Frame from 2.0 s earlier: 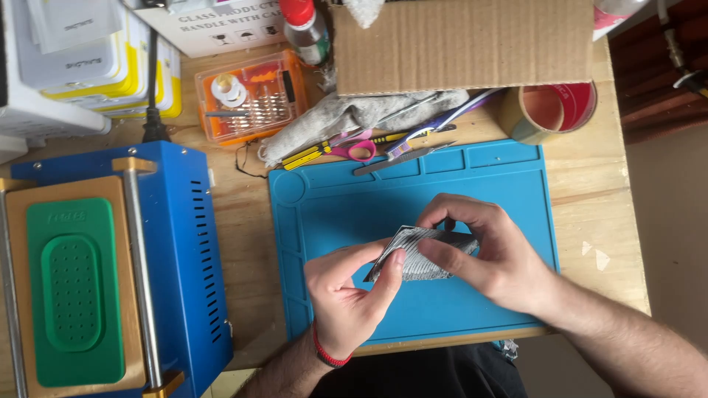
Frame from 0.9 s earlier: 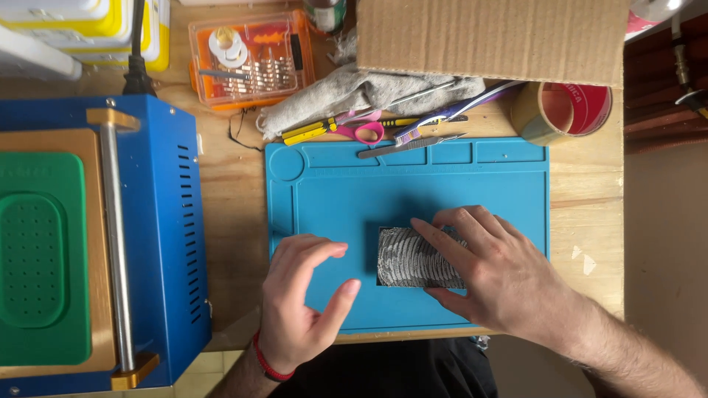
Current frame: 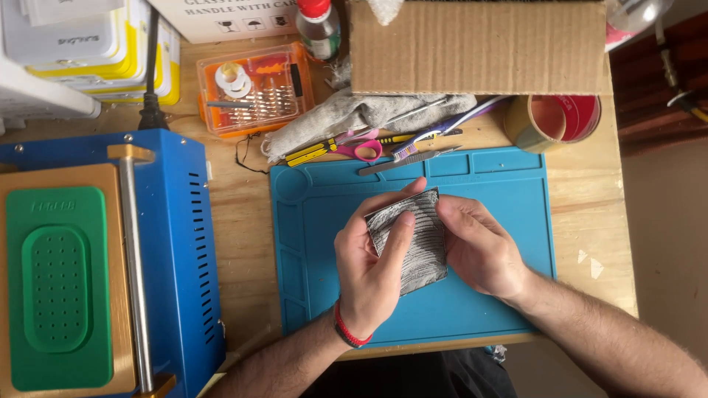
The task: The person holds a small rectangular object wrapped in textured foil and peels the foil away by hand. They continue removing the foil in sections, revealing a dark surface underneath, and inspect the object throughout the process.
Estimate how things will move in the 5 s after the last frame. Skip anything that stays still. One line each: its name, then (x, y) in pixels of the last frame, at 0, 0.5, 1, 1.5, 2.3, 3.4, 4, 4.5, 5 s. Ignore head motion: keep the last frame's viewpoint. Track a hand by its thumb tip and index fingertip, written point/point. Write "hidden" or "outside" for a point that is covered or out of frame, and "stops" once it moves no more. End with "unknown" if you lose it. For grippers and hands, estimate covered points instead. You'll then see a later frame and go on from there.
rectangular phone screen with textured silver foil: (412, 243) (417, 251) (415, 254) (412, 256) (416, 257) (409, 257) (404, 252) (418, 270) (415, 266)
left hand: (408, 214)/(415, 192) (418, 226)/(429, 208) (423, 233)/(435, 215) (417, 229)/(430, 210) (419, 230)/(434, 210) (416, 220)/(432, 202) (395, 231)/(402, 201) (354, 226)/(441, 206) (346, 226)/(441, 209)
right hand: (443, 205)/(449, 239) (434, 223)/(400, 244) (442, 221)/(418, 261) (428, 233)/(424, 263) (439, 234)/(407, 252) (449, 220)/(441, 245) (430, 220)/(401, 210) (445, 208)/(439, 244) (447, 234)/(458, 244)

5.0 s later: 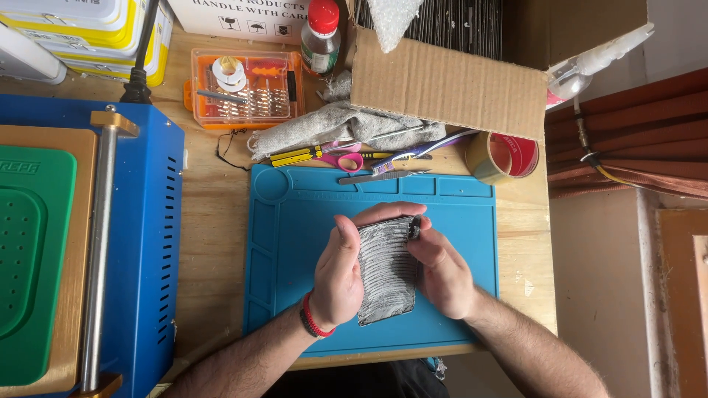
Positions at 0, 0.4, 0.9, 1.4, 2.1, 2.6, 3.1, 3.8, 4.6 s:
rectangular phone screen with textured silver foil: (387, 269) (384, 270) (379, 273) (382, 273) (380, 275) (378, 263) (383, 271) (379, 275) (379, 282)
left hand: (340, 218)/(421, 213) (333, 213)/(423, 213) (337, 213)/(417, 217) (337, 219)/(406, 217) (334, 222)/(390, 211) (329, 222)/(414, 204) (328, 226)/(420, 216) (324, 224)/(415, 215) (325, 224)/(422, 225)
right hand: (412, 244)/(421, 254) (422, 251)/(414, 256) (411, 244)/(396, 258) (429, 241)/(406, 241) (416, 234)/(381, 251) (418, 223)/(420, 253) (425, 226)/(404, 256) (423, 238)/(401, 256) (416, 256)/(413, 272)

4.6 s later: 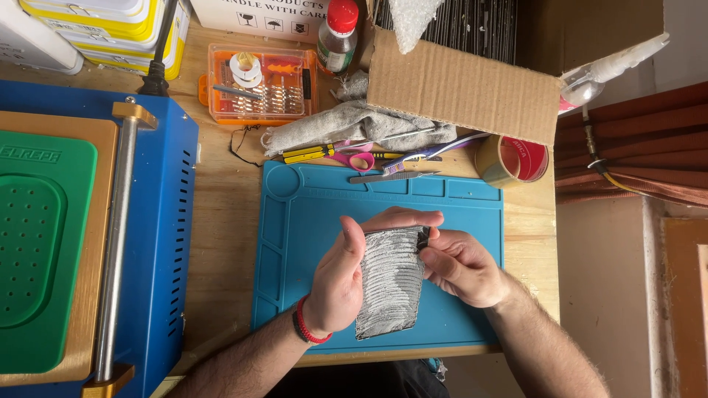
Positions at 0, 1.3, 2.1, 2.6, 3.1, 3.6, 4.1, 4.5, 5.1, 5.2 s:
rectangular phone screen with textured silver foil: (392, 281) (400, 270) (397, 274) (393, 266) (409, 273) stops
left hand: (345, 220)/(438, 225) (368, 249)/(434, 210) (358, 238)/(432, 208) (339, 238)/(419, 194) (405, 231)/(422, 216) (406, 228)/(424, 218) (406, 227)/(419, 221) (392, 229)/(416, 215) (388, 229)/(421, 206) (389, 231)/(422, 208)
right hand: (426, 256)/(422, 272) (428, 226)/(402, 254) (434, 240)/(429, 262) (401, 259)/(388, 251) (408, 262)/(400, 258) (408, 265)/(403, 259) (406, 265)/(397, 256) (404, 263)/(395, 252) stops

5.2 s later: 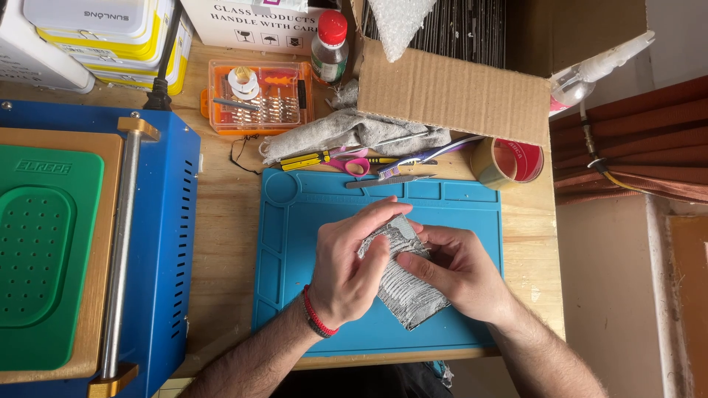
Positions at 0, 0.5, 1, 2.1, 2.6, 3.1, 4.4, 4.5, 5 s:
rectangular phone screen with textured silver foil: (405, 275) (407, 275) (405, 273) (408, 274) (407, 276) (408, 277) (421, 241) (435, 211) (453, 178)
left hand: (378, 231)/(410, 209) (377, 233)/(410, 213) (380, 224)/(406, 213) (379, 229)/(411, 204) (399, 224)/(409, 203) (401, 233)/(409, 202) (382, 233)/(379, 168) (392, 224)/(376, 172) (418, 235)/(421, 224)
right hand: (395, 259)/(387, 253) (393, 257)/(384, 253) (395, 256)/(389, 255) (402, 258)/(389, 252) (401, 258)/(390, 249) (405, 258)/(400, 261) (435, 224)/(423, 205) (454, 205)/(454, 185) (487, 200)/(478, 181)

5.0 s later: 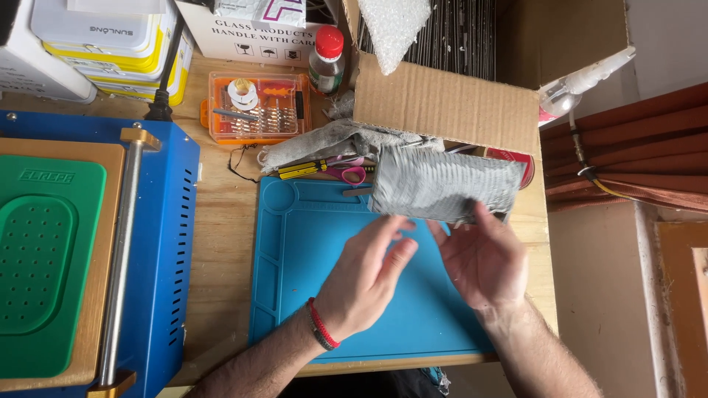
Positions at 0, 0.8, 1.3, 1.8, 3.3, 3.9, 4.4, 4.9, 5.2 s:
rectangular phone screen with textured silver foil: (446, 186) (357, 216) (354, 219) (360, 219) (328, 212) (431, 262) (394, 285) (393, 289) (398, 285)
left hand: (412, 242)/(415, 231) (291, 209)/(394, 188) (304, 199)/(402, 205) (311, 200)/(399, 212) (279, 227)/(354, 182) (376, 223)/(432, 229) (388, 235)/(443, 259) (398, 246)/(445, 276) (387, 237)/(453, 265)
right hand: (478, 207)/(469, 189) (374, 276)/(373, 270) (373, 279)/(358, 291) (356, 294)/(356, 251) (383, 252)/(393, 234) (494, 197)/(488, 194) (438, 245)/(415, 234) (413, 260)/(435, 261) (461, 251)/(425, 240)

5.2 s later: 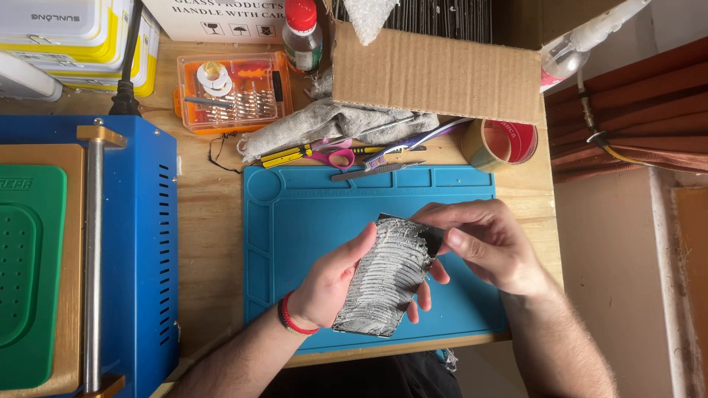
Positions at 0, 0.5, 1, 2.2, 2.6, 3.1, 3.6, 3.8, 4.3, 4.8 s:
left hand: (373, 224)/(446, 250) (383, 231)/(432, 267) (389, 233)/(451, 258) (393, 231)/(455, 259) (385, 227)/(442, 260) (404, 243)/(445, 280) (384, 219)/(445, 245) (388, 220)/(446, 254) (395, 234)/(447, 273) (380, 230)/(441, 244)
right hand: (451, 237)/(414, 225) (416, 235)/(424, 243) (462, 221)/(427, 235) (464, 208)/(435, 234) (423, 231)/(428, 239) (405, 242)/(434, 248) (419, 234)/(414, 225) (412, 233)/(417, 229) (449, 233)/(433, 239) (418, 233)/(431, 234)

